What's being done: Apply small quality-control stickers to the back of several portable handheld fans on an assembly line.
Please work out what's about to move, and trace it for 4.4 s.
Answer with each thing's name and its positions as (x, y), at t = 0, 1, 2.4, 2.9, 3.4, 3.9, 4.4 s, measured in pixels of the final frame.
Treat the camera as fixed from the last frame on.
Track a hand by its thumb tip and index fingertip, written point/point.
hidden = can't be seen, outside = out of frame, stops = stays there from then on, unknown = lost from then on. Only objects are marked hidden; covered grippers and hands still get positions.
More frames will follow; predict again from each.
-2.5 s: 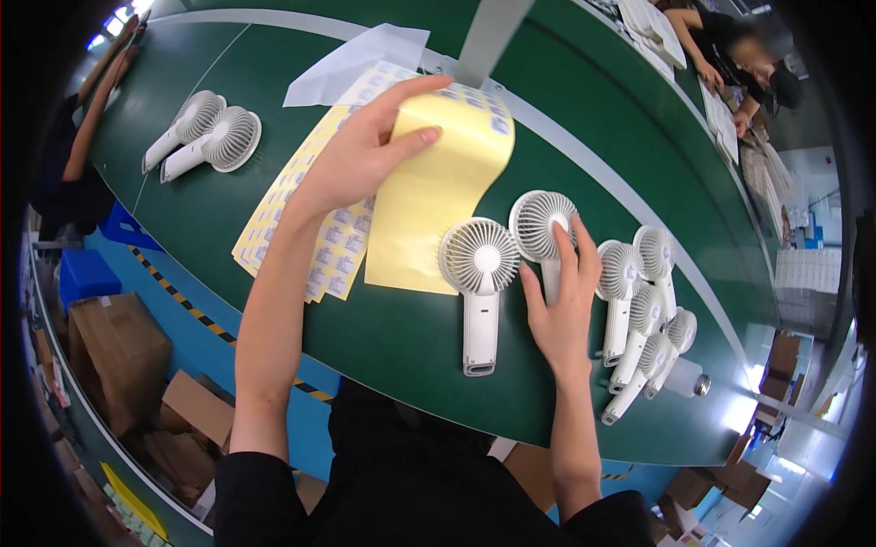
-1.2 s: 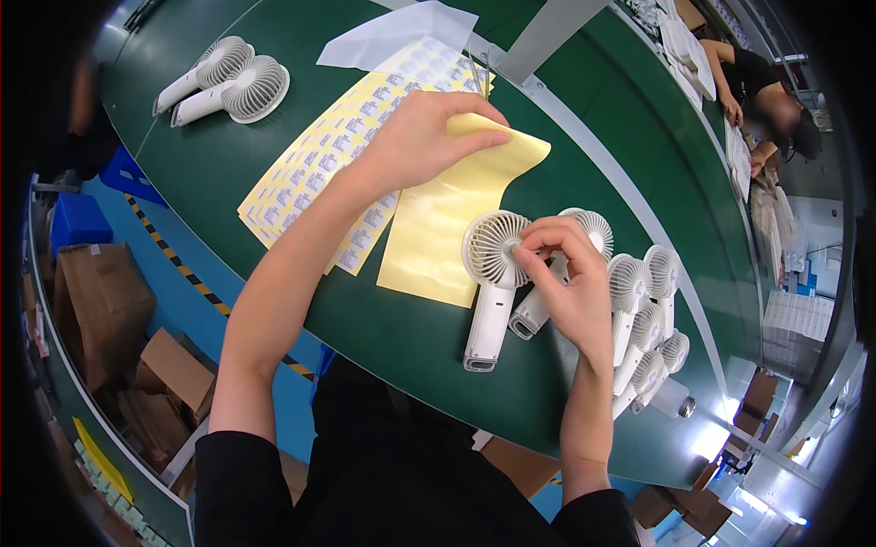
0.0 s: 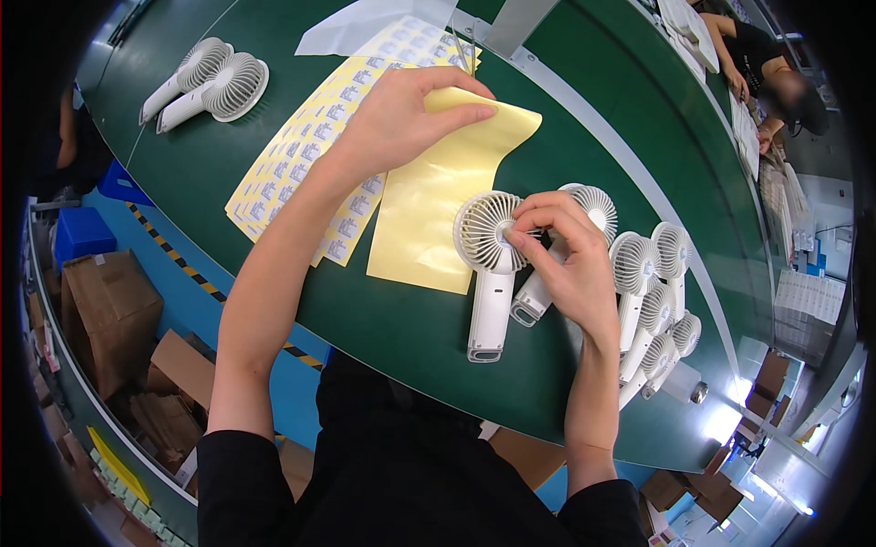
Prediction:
yellow sticker backing sheet: (438, 194) (434, 189) (457, 177) (475, 173) stops
small quality-control sticker: hidden hidden (606, 186) (593, 220) stops
left hand: (487, 113)/(481, 102) (491, 106)/(488, 98) (488, 119)/(498, 92) (483, 117)/(490, 89) stops
right hand: (513, 236)/(521, 231) (512, 220)/(524, 208) (613, 194)/(619, 190) (601, 227)/(607, 224) unknown

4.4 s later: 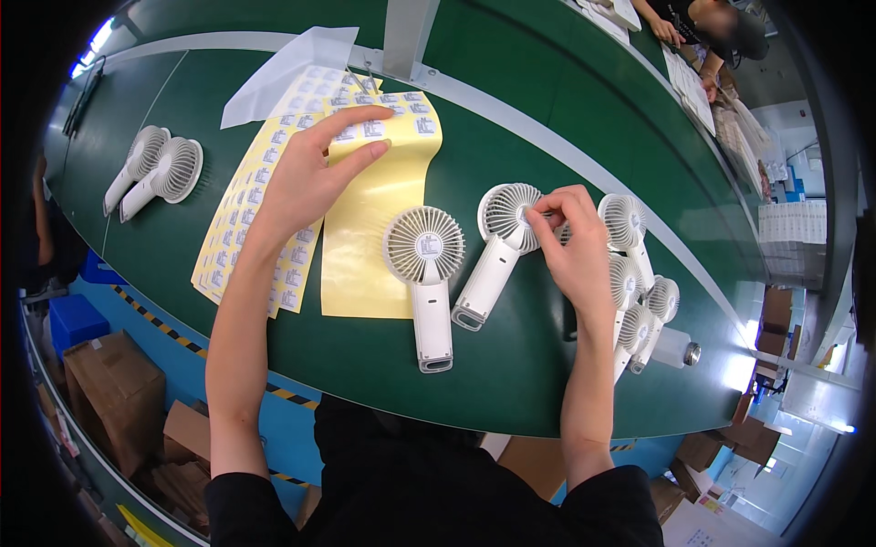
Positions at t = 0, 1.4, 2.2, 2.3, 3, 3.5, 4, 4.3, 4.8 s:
yellow sticker backing sheet: (378, 205) (408, 251) (409, 281) (422, 280) (393, 244) stops
white handheld fan: (501, 248) hidden hidden hidden (589, 233) stops
white handheld fan: (162, 176) (162, 176) (206, 170) (222, 160) (246, 122) (497, 210) (498, 211) (499, 213) (523, 232)
white handheld fan: (137, 164) (137, 164) (157, 202) (174, 195) stops
small quality-control sticker: (524, 213) hidden hidden hidden hidden (588, 192) stops
left hand: (383, 147)/(390, 117) (436, 158)/(438, 130) (441, 164)/(443, 131) (449, 165)/(451, 132) (413, 169)/(421, 136) (400, 176)/(413, 152) stops
right hand: (529, 217)/(538, 210) (456, 223)/(452, 186) (160, 241)/(161, 223) (184, 230)/(180, 218) (222, 159)/(260, 133) (474, 230)/(481, 227) (478, 237)/(481, 228) (481, 235)/(482, 231) (475, 257)/(481, 231)

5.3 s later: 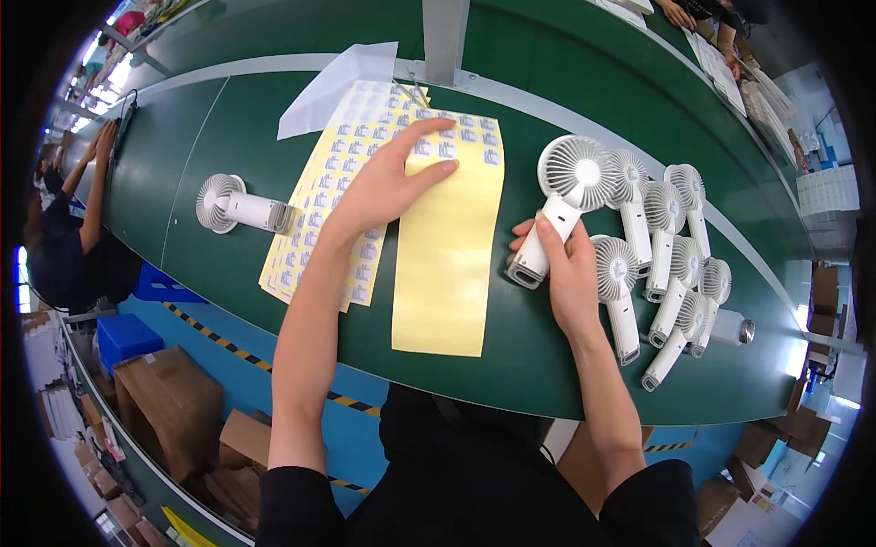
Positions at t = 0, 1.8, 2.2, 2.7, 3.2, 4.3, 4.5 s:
yellow sticker backing sheet: (449, 235) (447, 249) (447, 250) (432, 248) (462, 251) (454, 251) (454, 251)
white handheld fan: (564, 202) (515, 254) (516, 253) (510, 252) (583, 196) (577, 179) (577, 179)
white handheld fan: (239, 206) (239, 206) (239, 206) (239, 206) (239, 206) (564, 192) (583, 189)
left hand: (455, 165)/(453, 130) (458, 190)/(457, 159) (458, 189)/(459, 156) (454, 173)/(454, 146) (472, 171)/(469, 139) (464, 164)/(464, 131) (464, 165)/(465, 133)
right hand: (544, 221)/(539, 213) (549, 231)/(558, 229) (549, 228)/(563, 218) (505, 226)/(547, 182) (568, 156)/(577, 113) (520, 189)/(529, 187) (553, 183)/(556, 187)

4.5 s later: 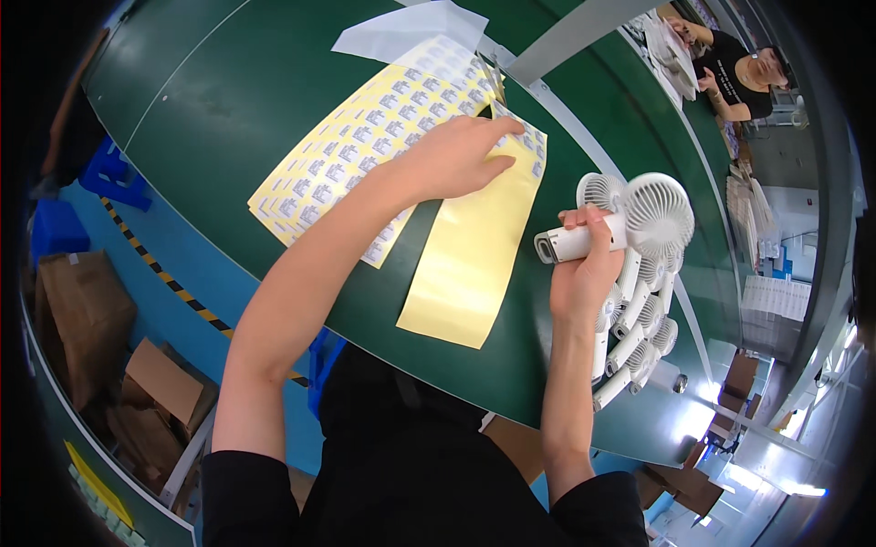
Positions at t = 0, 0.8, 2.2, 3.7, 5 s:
yellow sticker backing sheet: (476, 239) (476, 239) (470, 224) (477, 225) (488, 216)
white handheld fan: (623, 228) (577, 234) (517, 257) (505, 253) (512, 250)
left hand: (508, 159)/(517, 130) (505, 158)/(509, 129) (512, 149)/(517, 127) (519, 198)/(514, 129) (523, 196)/(516, 130)
right hand: (591, 211)/(589, 214) (559, 242)/(548, 234) (538, 252)/(547, 280) (532, 225)/(538, 222) (547, 204)/(564, 196)

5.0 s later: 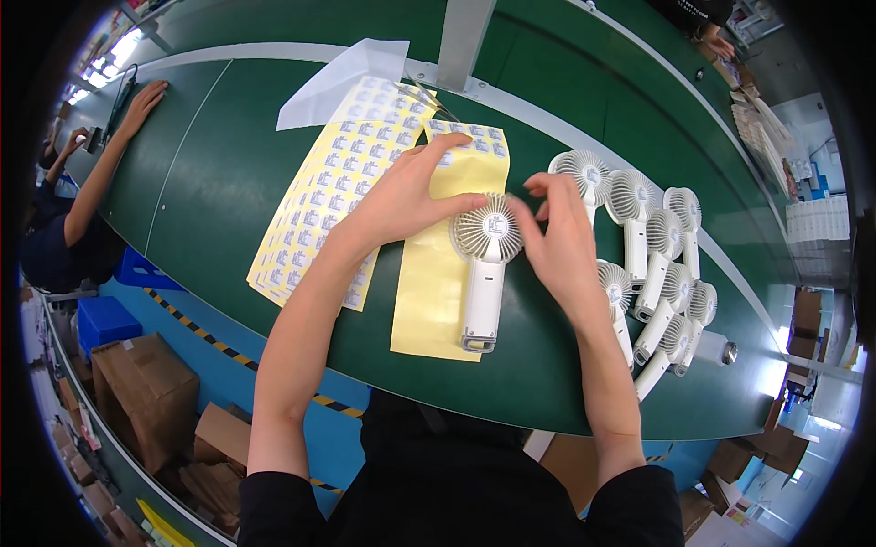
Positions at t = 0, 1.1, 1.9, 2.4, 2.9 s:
white handheld fan: (486, 263) (534, 222) (532, 234) stops
small quality-control sticker: (495, 226) (538, 185) hidden hidden hidden
left hand: (484, 205)/(463, 140) (440, 142)/(428, 99) (428, 132)/(411, 105) (439, 126)/(426, 98) (580, 232)/(568, 175)
right hand: (514, 205)/(531, 190) (517, 234)/(540, 252) unknown

